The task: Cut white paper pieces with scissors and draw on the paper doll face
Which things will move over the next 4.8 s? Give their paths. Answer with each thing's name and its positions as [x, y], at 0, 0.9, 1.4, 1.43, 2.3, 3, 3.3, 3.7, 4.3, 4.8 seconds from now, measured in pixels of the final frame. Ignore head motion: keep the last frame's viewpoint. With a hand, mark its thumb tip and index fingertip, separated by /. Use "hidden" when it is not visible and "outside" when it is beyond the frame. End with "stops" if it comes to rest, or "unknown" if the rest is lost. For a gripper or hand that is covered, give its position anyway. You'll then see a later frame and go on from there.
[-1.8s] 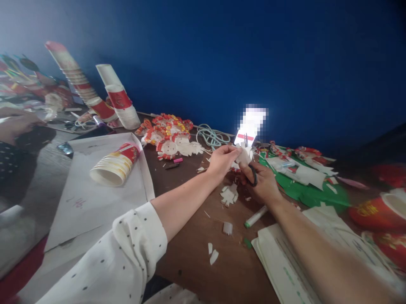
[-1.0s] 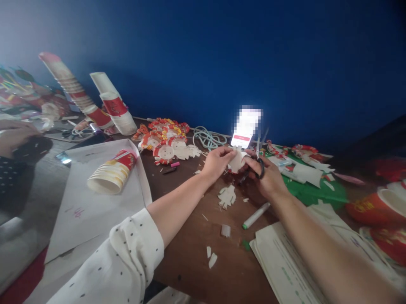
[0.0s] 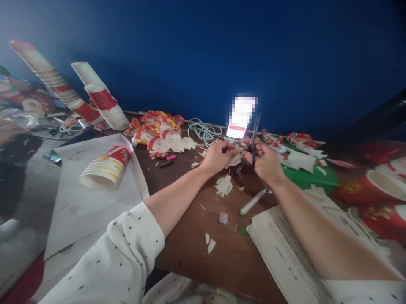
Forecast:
black-handled scissors: [254, 145] [256, 144] [255, 145] [254, 145] [254, 145] [264, 144] [261, 145] stops
white paper doll body cutout: [235, 158] [236, 155] [235, 155] [235, 155] [235, 155] [241, 153] stops
right hand: [239, 152]/[241, 141] [242, 149]/[243, 140] [240, 151]/[243, 141] [240, 151]/[242, 141] [239, 152]/[242, 143] [249, 147]/[253, 136] [246, 148]/[250, 138] stops

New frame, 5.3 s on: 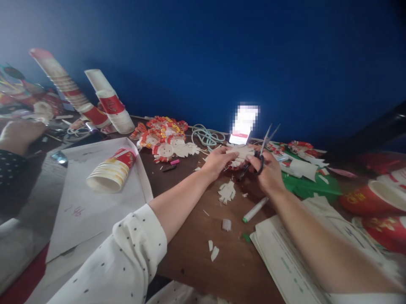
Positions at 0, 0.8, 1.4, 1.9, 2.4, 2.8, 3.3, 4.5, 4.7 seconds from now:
white paper doll body cutout: [241, 155] [241, 150] [244, 150] [242, 145] [241, 145] [244, 144] [244, 144] [237, 143] [237, 144]

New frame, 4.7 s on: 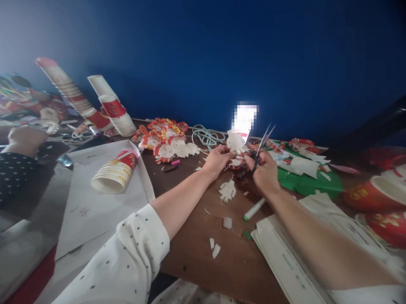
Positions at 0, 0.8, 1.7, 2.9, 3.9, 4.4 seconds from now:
black-handled scissors: [258, 152] [259, 152] [261, 152] [260, 149] [278, 152] hidden
white paper doll body cutout: [236, 143] [239, 145] [239, 145] [222, 143] [226, 146] [221, 143]
left hand: [239, 152]/[235, 151] [240, 155]/[238, 153] [240, 156]/[240, 152] [223, 149]/[222, 150] [227, 152]/[226, 153] [223, 149]/[221, 151]
right hand: [243, 156]/[247, 147] [244, 155]/[248, 146] [245, 154]/[248, 146] [249, 149]/[254, 150] [269, 157]/[281, 151] unknown

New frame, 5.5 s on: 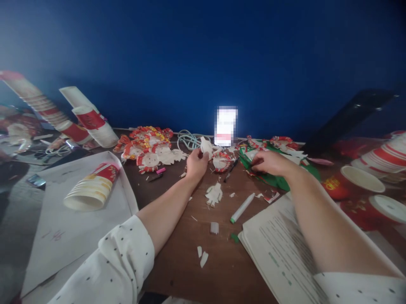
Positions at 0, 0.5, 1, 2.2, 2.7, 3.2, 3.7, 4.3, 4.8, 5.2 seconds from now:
white paper doll body cutout: [206, 147] [206, 147] [207, 148] [205, 145] [207, 145] [206, 146] [207, 146] [211, 148] [214, 158] [217, 167]
paper doll head with red trim: [221, 161] [221, 161] [221, 161] [221, 161] [220, 163] [222, 163] [231, 153] [239, 159] [230, 160] [209, 143]
left hand: [207, 153]/[206, 154] [207, 154]/[206, 155] [208, 153]/[207, 155] [206, 153]/[206, 153] [207, 153]/[207, 153] [206, 153]/[206, 153] [206, 153]/[206, 154] [209, 154]/[210, 153] [224, 161]/[221, 160] [211, 149]/[205, 151]
right hand: [251, 169]/[252, 166] [231, 159]/[233, 151] [236, 156]/[234, 149] [215, 158]/[223, 150] [214, 163]/[219, 161] [220, 162]/[224, 159] [229, 145]/[227, 144] [238, 153]/[228, 149] [229, 157]/[219, 145] [219, 145]/[223, 141]

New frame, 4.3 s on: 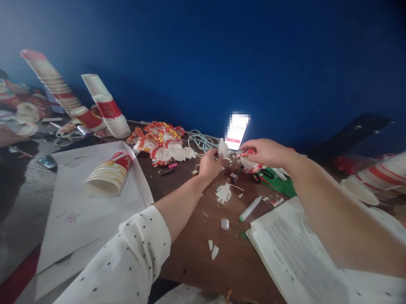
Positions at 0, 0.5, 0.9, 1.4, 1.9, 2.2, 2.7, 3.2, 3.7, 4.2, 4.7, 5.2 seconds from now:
white paper doll body cutout: [223, 149] [226, 159] [228, 168] stops
paper doll head with red trim: [249, 162] [241, 163] [223, 145] [225, 148] [228, 151] [227, 154] [228, 158] [227, 157] [227, 157] [231, 153] [230, 153] [228, 155]
left hand: [221, 155]/[221, 154] [235, 163]/[232, 162] [224, 150]/[218, 152] [228, 152]/[223, 154] [229, 154]/[220, 149] [225, 152]/[221, 140] [223, 152]/[224, 144] [223, 152]/[225, 146] [224, 154]/[228, 147] [220, 145]/[215, 140] [225, 151]/[224, 143] [223, 149]/[221, 144]
right hand: [250, 157]/[240, 152] [241, 159]/[232, 148] [233, 147]/[235, 145] [230, 152]/[230, 153] [231, 153]/[232, 153] [228, 155]/[229, 154] [228, 157]/[229, 156] [225, 160]/[226, 159] [225, 161]/[226, 159] [233, 154]/[234, 154] [232, 154]/[232, 154] [228, 156]/[229, 156]

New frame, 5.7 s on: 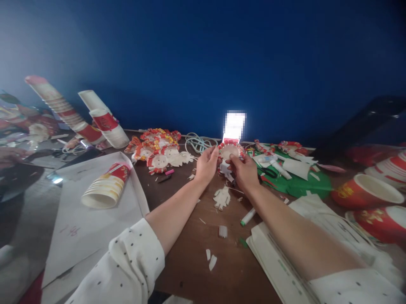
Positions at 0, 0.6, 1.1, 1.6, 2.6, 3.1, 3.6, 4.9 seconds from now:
paper doll head with red trim: [231, 152] [233, 151] [232, 152] [231, 153] [228, 153] [217, 151] stops
right hand: [231, 154]/[232, 154] [232, 154]/[233, 152] [230, 155]/[232, 154] [228, 156]/[230, 154] [227, 156]/[230, 156] [238, 143]/[238, 140] [244, 175]/[240, 174] [239, 188]/[233, 188]

